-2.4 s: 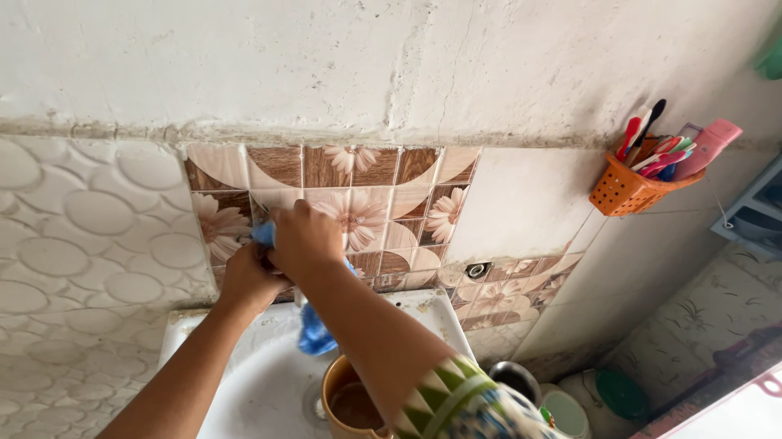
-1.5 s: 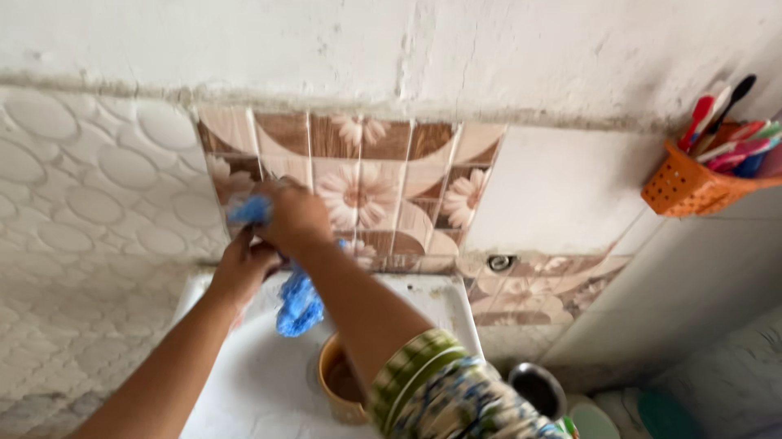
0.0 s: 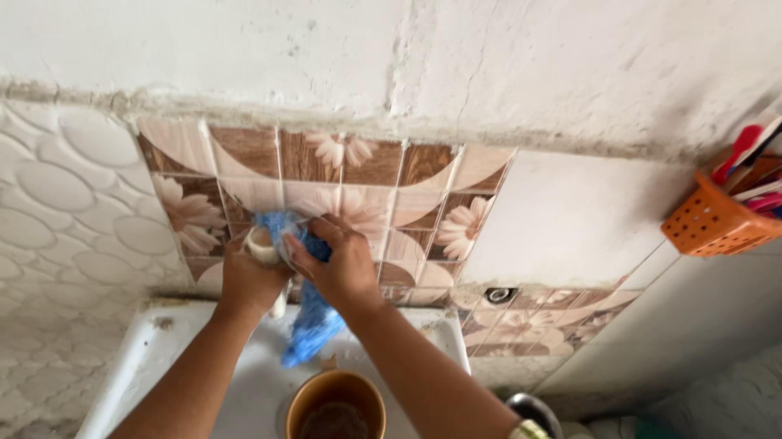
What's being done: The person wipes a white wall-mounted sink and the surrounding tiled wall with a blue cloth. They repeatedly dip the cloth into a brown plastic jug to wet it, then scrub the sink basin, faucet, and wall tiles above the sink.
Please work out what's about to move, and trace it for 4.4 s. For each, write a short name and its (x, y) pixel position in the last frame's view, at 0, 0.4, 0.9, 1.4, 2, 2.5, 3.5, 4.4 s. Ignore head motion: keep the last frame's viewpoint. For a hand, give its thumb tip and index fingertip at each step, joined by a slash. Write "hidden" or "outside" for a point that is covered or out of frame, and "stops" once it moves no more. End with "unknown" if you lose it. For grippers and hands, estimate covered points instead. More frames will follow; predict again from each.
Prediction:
blue cloth: (313, 305) (311, 313) (290, 320) (286, 329) (297, 325) (287, 350) (298, 326) (352, 351)
left hand: (301, 248)/(289, 234) (306, 255)/(292, 232) (291, 263)/(284, 242) (292, 262)/(279, 230) (297, 260)/(298, 235) (305, 256)/(295, 237) (307, 261)/(298, 237) (304, 250)/(294, 230)
right hand: (284, 233)/(297, 218) (257, 225)/(273, 209) (260, 222)/(274, 217) (255, 221)/(276, 216) (269, 216)/(289, 210) (268, 220)/(287, 212) (274, 236)/(297, 229) (341, 269)/(351, 260)

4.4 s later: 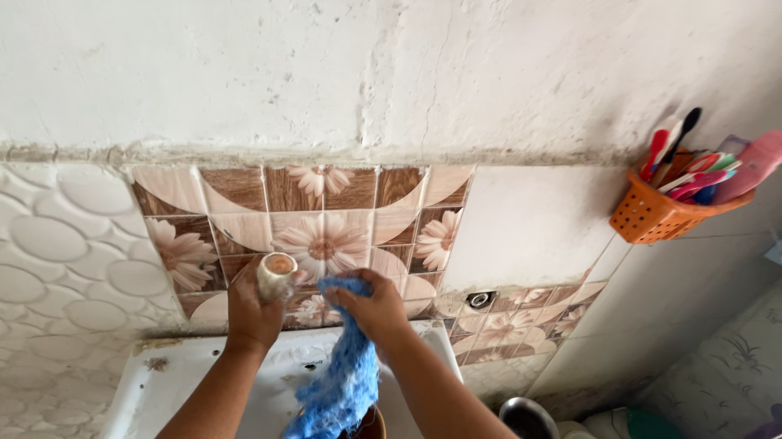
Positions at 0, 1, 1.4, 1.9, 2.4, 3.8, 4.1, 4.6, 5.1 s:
blue cloth: (347, 366) (330, 351) (291, 359) (341, 338) (335, 333) (294, 321) (290, 317) (276, 329) (284, 345)
left hand: (294, 275)/(283, 258) (276, 267)/(279, 260) (277, 260)/(272, 256) (293, 269)/(277, 253) (291, 272)/(273, 255) (297, 281)/(279, 259) (297, 280)/(279, 262) stops
right hand: (330, 289)/(338, 280) (328, 282)/(329, 263) (295, 285)/(297, 274) (297, 257)/(286, 243) (277, 263)/(255, 260) (263, 261)/(257, 267) (243, 263)/(252, 272) (248, 276)/(242, 276) (256, 266)/(251, 266)

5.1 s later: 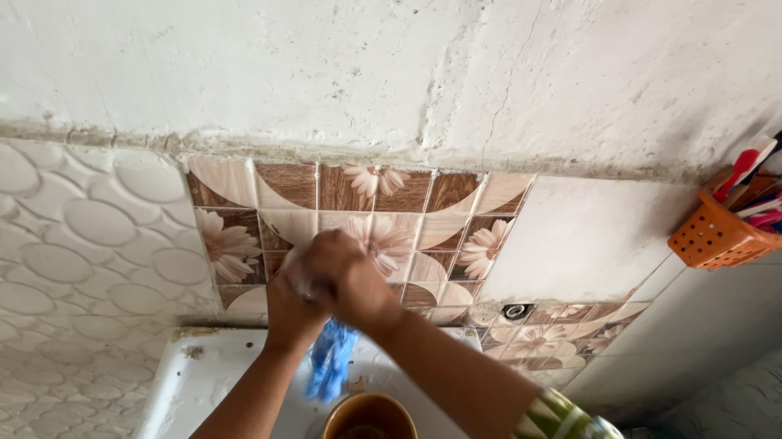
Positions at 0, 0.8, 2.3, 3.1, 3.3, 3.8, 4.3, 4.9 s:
blue cloth: (334, 346) (377, 371) (312, 338) (323, 328) (318, 329) (315, 325) (319, 322) (306, 313)
left hand: (338, 275)/(327, 260) (337, 283)/(320, 258) (302, 298)/(294, 268) (306, 241)/(308, 241) (290, 254)/(300, 251) (265, 266)/(267, 258) (266, 280)/(265, 264) (250, 261)/(257, 255)
right hand: (309, 263)/(304, 263) (377, 287)/(364, 273) (334, 274)/(321, 249) (337, 278)/(330, 256) (325, 284)/(327, 256) (302, 279)/(294, 253) (306, 283)/(295, 257) (299, 282)/(285, 258)

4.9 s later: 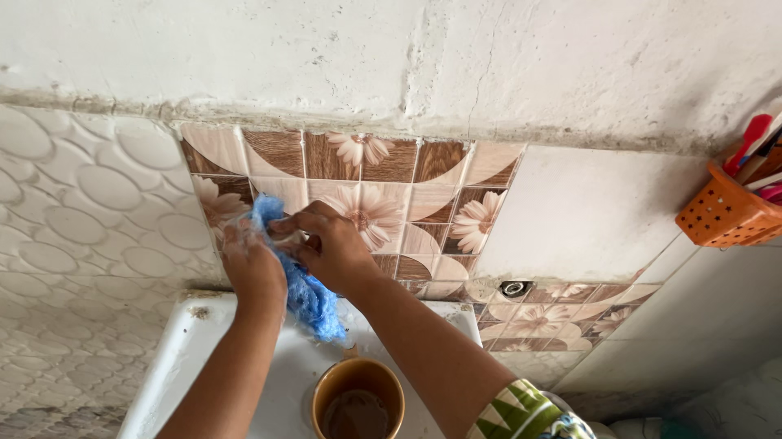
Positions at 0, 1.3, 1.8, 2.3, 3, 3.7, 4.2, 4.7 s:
blue cloth: (301, 283) (285, 316) (336, 303) (347, 295) (325, 332) (322, 341) (327, 338) (309, 328)
left hand: (246, 231)/(255, 227) (239, 228)/(251, 213) (315, 247)/(323, 226) (295, 213)/(280, 229) (286, 214)/(274, 236) (292, 216)/(279, 233) stops
right hand: (287, 250)/(273, 226) (299, 299)/(306, 276) (333, 281)/(360, 225) (343, 273)/(357, 240) (316, 267)/(314, 247) (318, 273)/(313, 252) (318, 279)/(315, 248) (317, 306)/(308, 273)

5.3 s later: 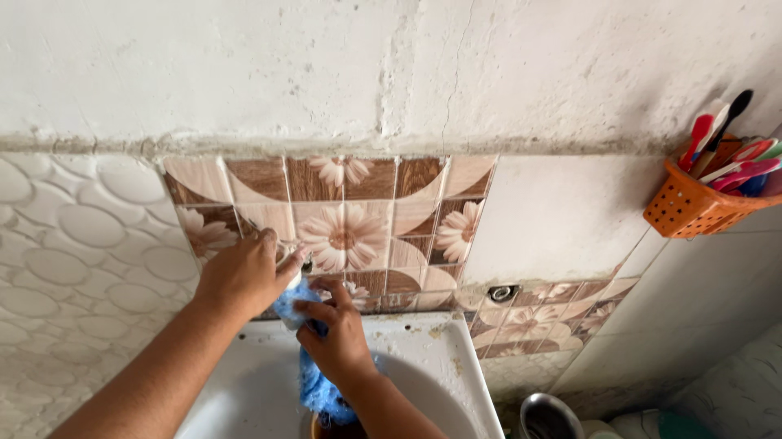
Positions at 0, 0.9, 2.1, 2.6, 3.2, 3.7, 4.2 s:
blue cloth: (310, 363) (294, 327) (340, 368) (336, 364) (307, 343) (307, 346) (304, 331)
left hand: (300, 250)/(265, 251) (297, 254)/(270, 253) (295, 257)/(267, 247) (296, 255)/(269, 252) (293, 256)/(268, 248) (311, 262)/(284, 252) (310, 262)/(282, 255)
right hand: (307, 329)/(296, 307) (298, 329)/(295, 303) (283, 334)/(271, 320) (342, 333)/(333, 313) (305, 346)/(285, 337) (316, 348)/(300, 323) (316, 345)/(296, 323)

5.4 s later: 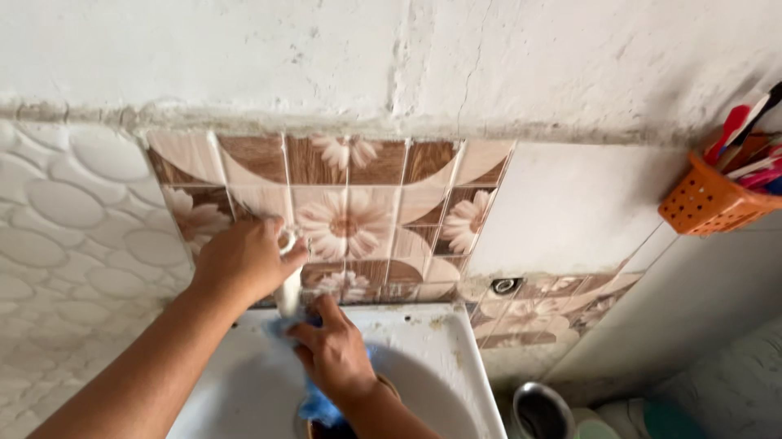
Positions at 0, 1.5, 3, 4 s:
blue cloth: (310, 380) (324, 341) (397, 289) (332, 331)
left hand: (308, 241)/(277, 230) (298, 225)/(275, 222) (390, 328)/(382, 293) (321, 365)/(304, 331)
right hand: (304, 328)/(292, 314) (314, 276)/(301, 260) (454, 271)/(454, 259) (340, 358)/(338, 360)

